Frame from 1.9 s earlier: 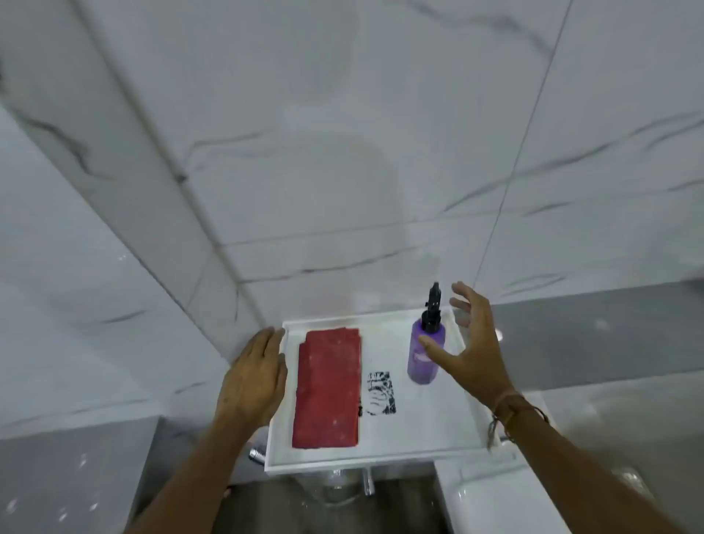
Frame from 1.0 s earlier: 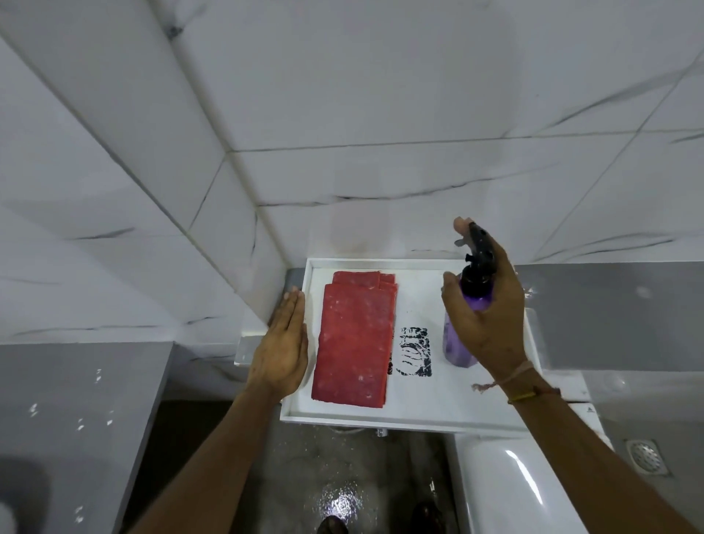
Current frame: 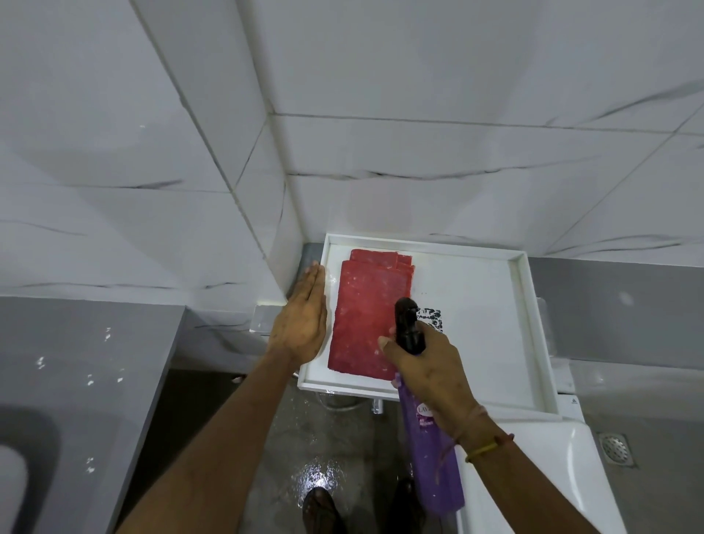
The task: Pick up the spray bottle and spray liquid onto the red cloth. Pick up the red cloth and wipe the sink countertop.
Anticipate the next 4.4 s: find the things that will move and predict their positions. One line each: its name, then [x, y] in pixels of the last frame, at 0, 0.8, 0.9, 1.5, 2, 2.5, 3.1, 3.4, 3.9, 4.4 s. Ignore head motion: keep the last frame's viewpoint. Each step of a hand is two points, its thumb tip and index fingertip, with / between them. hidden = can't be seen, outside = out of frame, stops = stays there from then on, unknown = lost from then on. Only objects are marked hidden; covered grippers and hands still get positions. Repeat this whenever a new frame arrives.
purple spray bottle: [425, 418] [424, 434] [424, 424] [492, 350] [527, 278] [535, 275] [541, 284] [541, 284] hidden hidden
red cloth: [370, 314] [370, 314] [370, 314] [370, 314] [370, 314] [370, 314] [376, 315] [318, 387] [130, 441] [57, 313]
left hand: [327, 301]/[319, 267] [327, 301]/[319, 267] [327, 301]/[320, 268] [328, 302]/[319, 268] [331, 304]/[321, 269] [349, 309]/[334, 291] [372, 289]/[374, 285] [302, 357]/[316, 343] outside outside
right hand: [378, 335]/[387, 341] [364, 351]/[373, 355] [372, 338]/[382, 346] [457, 283]/[467, 260] [523, 240]/[547, 218] [509, 255]/[571, 235] [433, 348]/[444, 331] [370, 349]/[300, 352] [101, 425]/[104, 393] [26, 335]/[28, 325]

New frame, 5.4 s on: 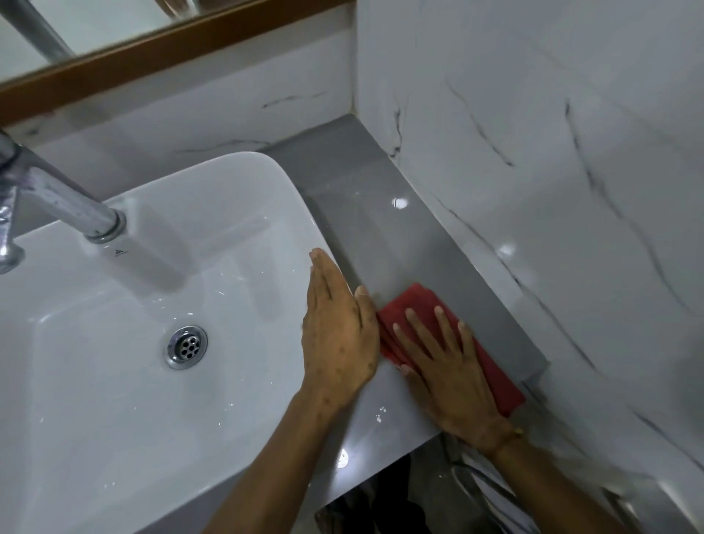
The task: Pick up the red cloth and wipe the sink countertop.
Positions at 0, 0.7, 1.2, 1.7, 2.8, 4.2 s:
red cloth: [445, 347] [438, 375] [401, 423] [438, 361] [295, 473] outside
left hand: [361, 285]/[321, 245] [362, 285]/[321, 245] [364, 290]/[325, 251] [358, 286]/[320, 248] [325, 487]/[300, 442] outside
right hand: [404, 365]/[401, 324] [408, 405]/[403, 359] [350, 446]/[359, 385] [393, 358]/[409, 315] [195, 474]/[192, 426] outside

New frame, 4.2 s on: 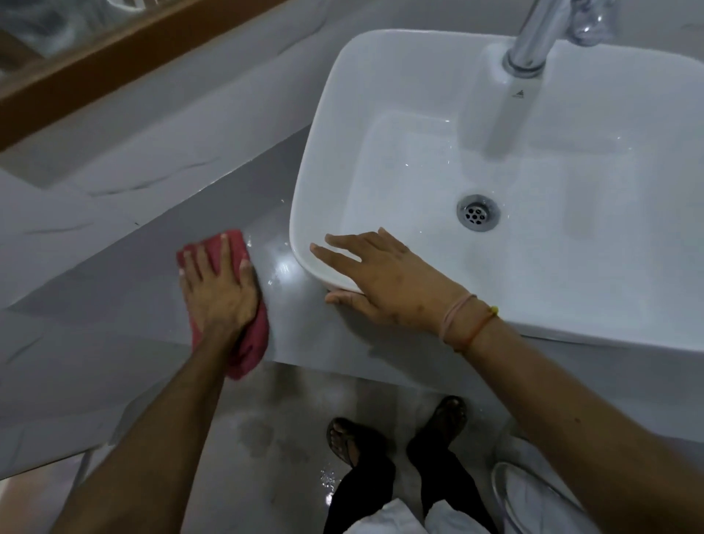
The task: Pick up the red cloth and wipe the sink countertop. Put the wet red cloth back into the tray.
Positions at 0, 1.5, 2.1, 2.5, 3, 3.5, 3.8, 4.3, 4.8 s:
red cloth: [225, 301] [167, 321] [265, 323] [251, 271] [266, 290] [258, 296] [257, 329] outside outside
left hand: [245, 261]/[219, 239] [175, 295]/[147, 278] [302, 295]/[290, 259] [279, 238]/[256, 211] [261, 304]/[227, 300] [258, 286]/[242, 304] [243, 297]/[259, 300] outside outside
right hand: [328, 295]/[316, 241] [324, 297]/[327, 244] [326, 300]/[331, 246] [325, 296]/[328, 233] [281, 347]/[280, 317] [262, 289]/[277, 294] [273, 329]/[260, 325] outside outside

